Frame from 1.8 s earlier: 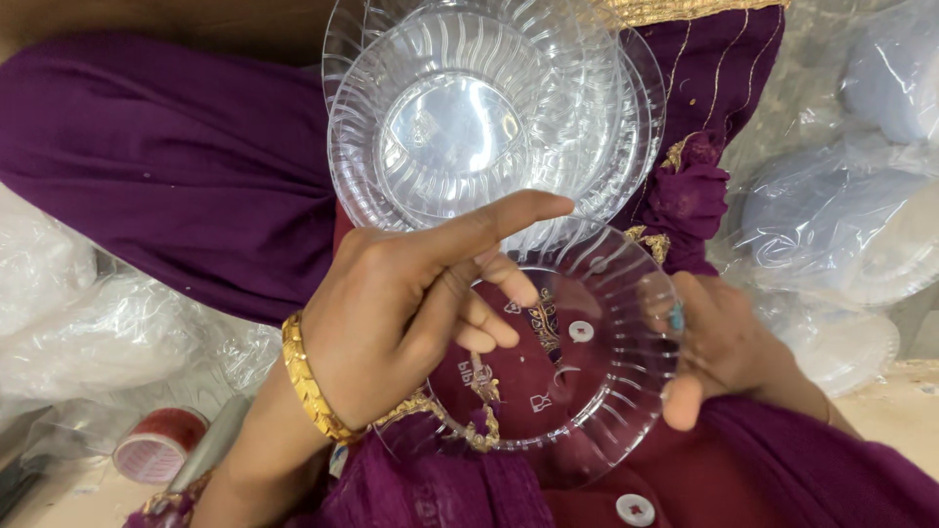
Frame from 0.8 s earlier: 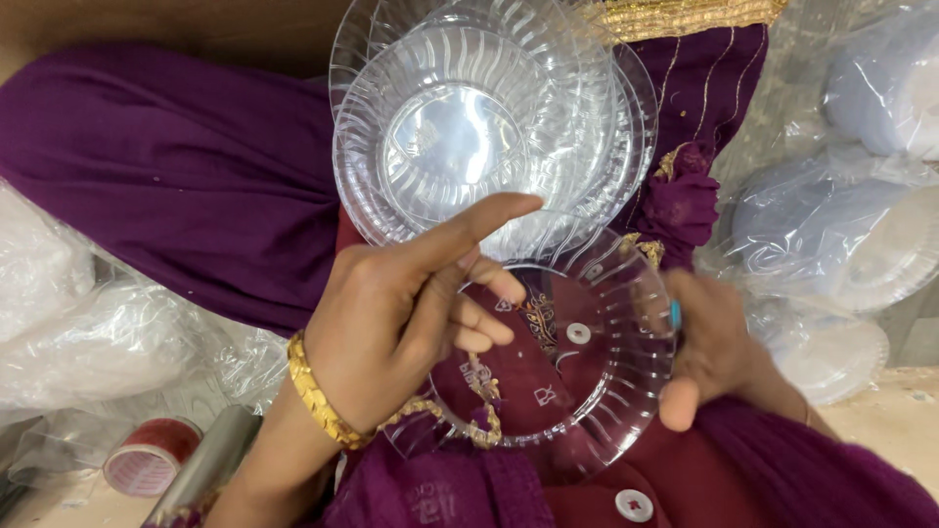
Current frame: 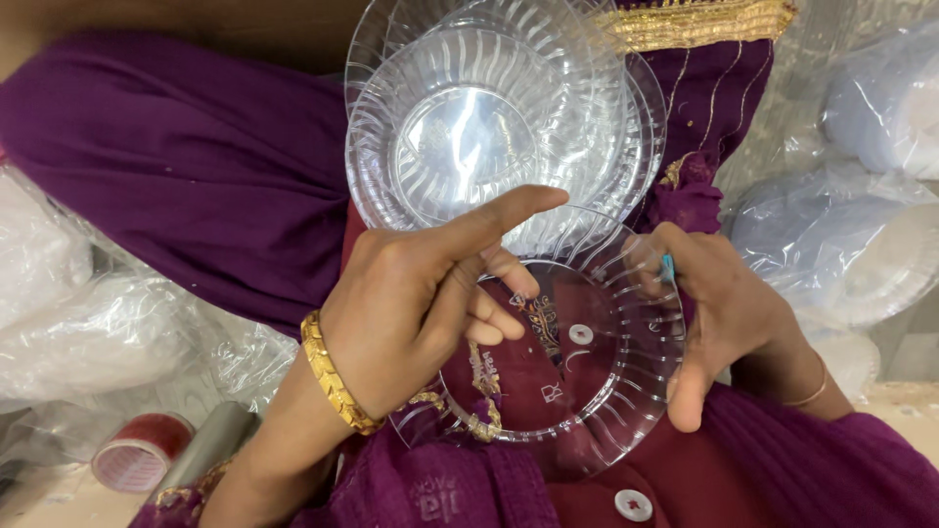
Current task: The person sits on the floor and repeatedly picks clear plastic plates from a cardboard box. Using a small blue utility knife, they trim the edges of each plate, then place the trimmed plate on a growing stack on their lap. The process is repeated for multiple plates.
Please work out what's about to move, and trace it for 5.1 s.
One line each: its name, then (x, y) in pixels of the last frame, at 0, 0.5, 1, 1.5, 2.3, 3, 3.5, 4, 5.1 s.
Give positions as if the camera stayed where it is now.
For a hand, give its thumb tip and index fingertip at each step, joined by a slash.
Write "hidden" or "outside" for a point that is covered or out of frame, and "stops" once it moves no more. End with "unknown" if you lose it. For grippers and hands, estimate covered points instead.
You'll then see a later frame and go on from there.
small blue utility knife: (668, 268) (676, 259) (701, 270) (702, 286) (708, 285) (728, 272) (736, 245) (613, 168) (695, 90)
clear fluted plastic plate: (531, 345) (544, 342) (552, 344) (555, 343) (555, 317) (586, 185) (616, 146) (463, 129) (435, 119)
left hand: (463, 244)/(545, 194) (486, 235)/(575, 181) (506, 226)/(595, 179) (532, 224)/(611, 181) (485, 207)/(558, 145) (489, 167)/(531, 32) (416, 194)/(451, 125) outside outside
right hand: (703, 422)/(666, 280) (709, 422)/(670, 270) (713, 406)/(665, 280) (714, 416)/(668, 272) (691, 295)/(672, 269) (698, 243)/(680, 203) (712, 206)/(694, 173) (557, 169)/(570, 123) (647, 66)/(655, 36)

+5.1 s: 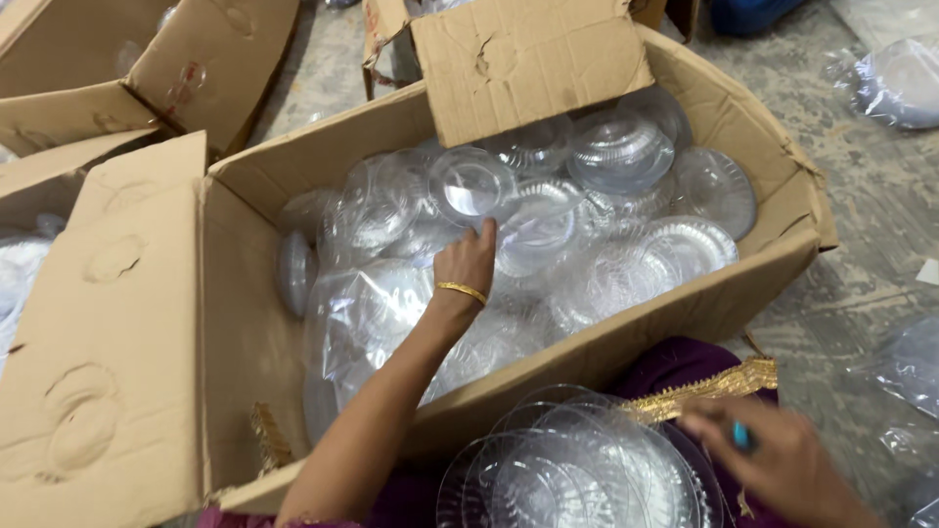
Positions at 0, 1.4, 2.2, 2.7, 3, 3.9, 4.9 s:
small blue utility knife: (741, 436) (601, 340) (731, 443) (925, 507) (935, 484) outside outside
clear fluted plastic plate: (531, 235) (484, 304) (603, 511) outside outside outside outside
clear fluted plastic plate: (531, 232) (502, 285) (614, 468) (818, 396) (840, 365) (729, 515) outside
small stack of clear plastic plates: (531, 229) (493, 288) (612, 490) (836, 468) (854, 415) outside (381, 490)
left hand: (484, 253)/(481, 225) (428, 295)/(433, 256) (515, 487)/(508, 426) outside/(463, 480) outside/(459, 489) outside/(616, 478) outside
right hand: (691, 426)/(687, 403) (578, 350)/(535, 339) (660, 422)/(645, 392) (921, 408)/(891, 410) outside/(916, 396) (829, 472)/(799, 434) (895, 432)/(924, 434)

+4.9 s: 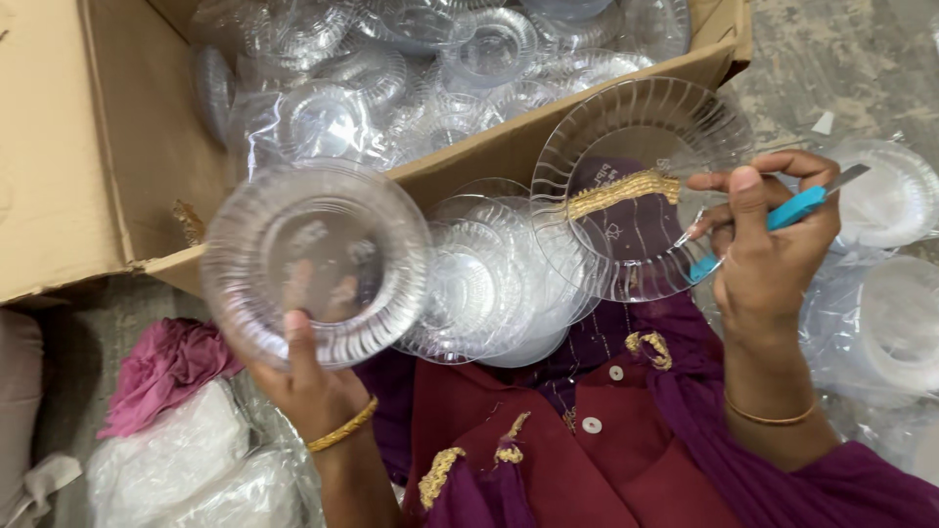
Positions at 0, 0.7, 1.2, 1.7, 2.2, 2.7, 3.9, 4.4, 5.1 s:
small blue utility knife: (778, 220) (630, 253) (681, 249) (716, 252) (712, 261) (770, 236) (670, 336) (688, 368) (700, 386)
clear fluted plastic plate: (315, 267) (441, 257) (485, 239) (485, 245) (529, 323) (566, 419) (590, 422) (575, 441) (570, 445)
small stack of clear plastic plates: (315, 264) (443, 253) (545, 256) (597, 267) (645, 229) (629, 218) stops
left hand: (304, 315)/(228, 281) (373, 298)/(351, 243) (407, 272)/(415, 233) (409, 272)/(416, 237) (448, 290)/(455, 237) (534, 328)/(574, 299) (557, 331)/(609, 303) (547, 356)/(593, 317) (539, 351)/(583, 315)
right hand: (744, 168)/(765, 172) (583, 238)/(576, 197) (629, 220)/(618, 217) (672, 228)/(667, 224) (685, 237)/(701, 228) (765, 211)/(765, 202) (746, 453)/(663, 354) (745, 490)/(678, 379) (745, 490)/(698, 404)

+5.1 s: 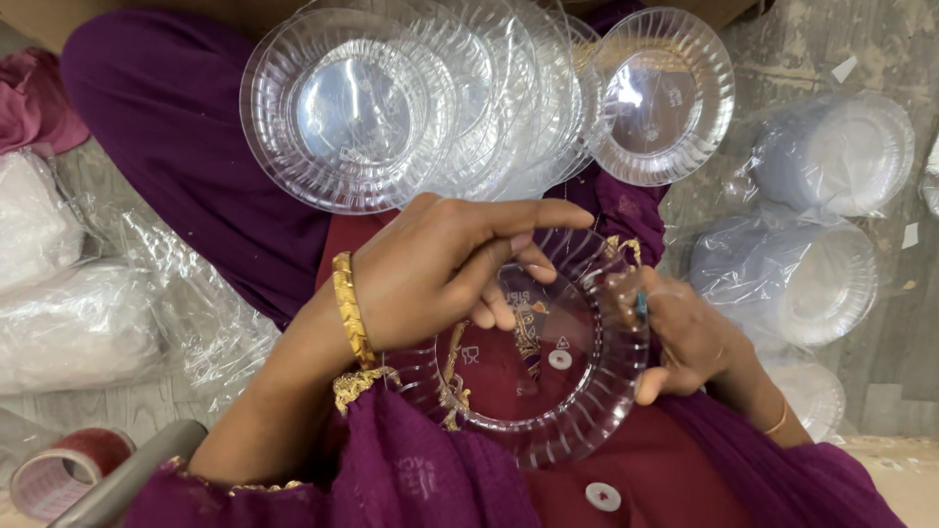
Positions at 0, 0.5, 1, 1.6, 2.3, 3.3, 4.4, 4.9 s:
small blue utility knife: (641, 305) (700, 266) (690, 263) (671, 247) (668, 275) (645, 327) (629, 329) (690, 198)
clear fluted plastic plate: (516, 345) (541, 298) (528, 314) (542, 326) (531, 334) (496, 332) (485, 334) (700, 53)
left hand: (511, 231)/(580, 201) (505, 204)/(547, 153) (561, 198)/(581, 233) (581, 206)/(594, 244) (571, 216)/(583, 251) (514, 214)/(536, 245) (482, 221)/(511, 247) outside
right hand: (647, 405)/(630, 320) (675, 267)/(666, 218) (684, 287)/(653, 255) (716, 393)/(655, 257) (696, 403)/(659, 234) (627, 406)/(630, 311) (619, 384)/(614, 313) (712, 129)/(691, 125)

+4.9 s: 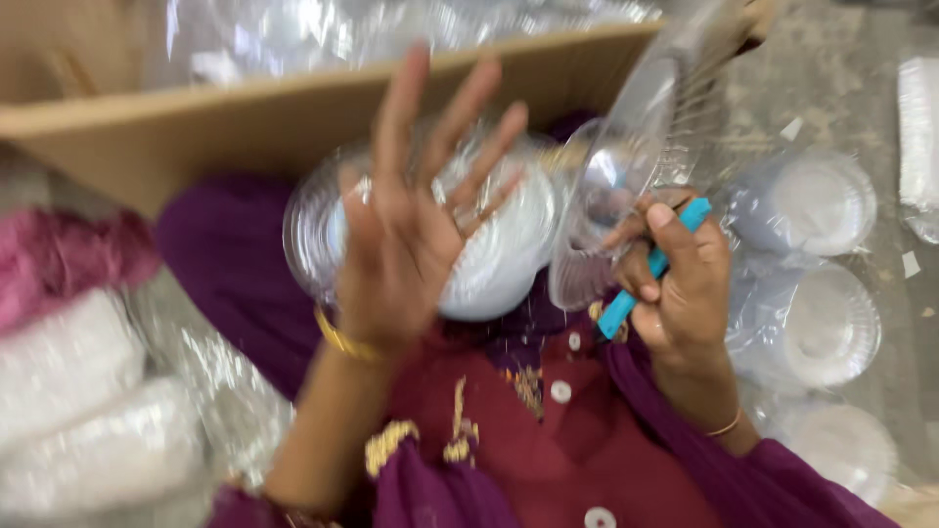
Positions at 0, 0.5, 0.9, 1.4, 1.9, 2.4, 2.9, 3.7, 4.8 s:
small blue utility knife: (657, 264) (700, 204) (760, 164) (724, 200) (777, 173) (768, 183) (740, 190) (728, 169) (677, 171)
clear fluted plastic plate: (638, 154) (560, 117) (599, 118) (621, 67) (649, 96) (640, 93) (615, 89) (601, 84) (561, 81)
left hand: (374, 173)/(434, 49) (530, 183)/(532, 114) (563, 184)/(570, 106) (593, 168)/(595, 69) (602, 172)/(614, 91) (594, 164)/(605, 89) (579, 165)/(583, 91) (577, 154)/(577, 84) (549, 150)/(543, 84)
right hand: (661, 209)/(645, 206) (703, 194)/(685, 164) (688, 287)/(736, 175) (702, 285)/(731, 189) (732, 269)/(756, 169) (728, 275)/(740, 171) (710, 259)/(712, 182) (662, 259)/(708, 160) (646, 214)/(651, 154)

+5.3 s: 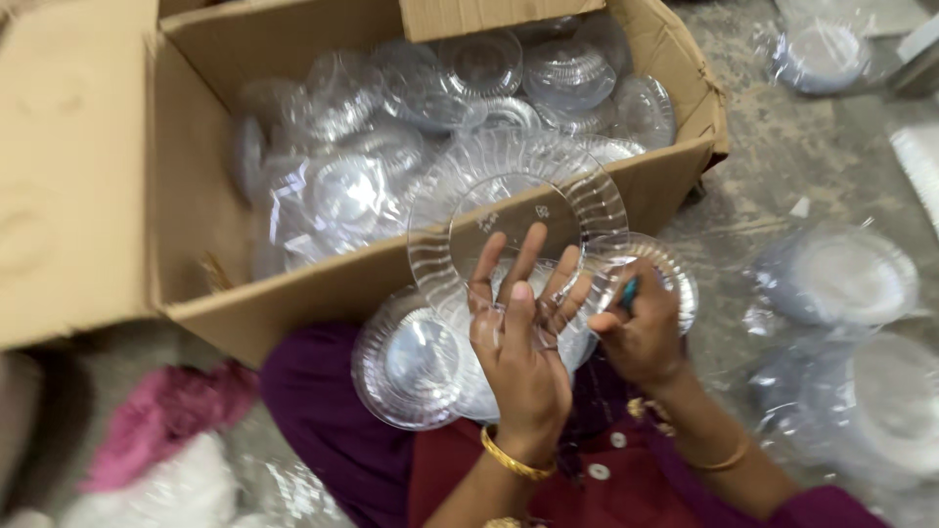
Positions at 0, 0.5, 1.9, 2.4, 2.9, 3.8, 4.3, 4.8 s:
small blue utility knife: (628, 293) (602, 286) (711, 300) (708, 311) (692, 379) (686, 410) (686, 419) (704, 440)
clear fluted plastic plate: (516, 238) (501, 262) (478, 215) (550, 287) (584, 491) (602, 513) (600, 514) (588, 517)
left hand: (518, 282)/(500, 239) (494, 300)/(478, 253) (469, 278)/(456, 229) (505, 319)/(524, 290) (557, 396)/(589, 399) (592, 388)/(600, 452) (589, 393)/(598, 457) (574, 399)/(587, 458)
right hand: (593, 326)/(615, 284) (558, 363)/(596, 278) (687, 286)/(692, 332) (733, 285)/(697, 277) (771, 495)/(661, 373) outside/(678, 418) outside/(644, 393) outside/(679, 434)

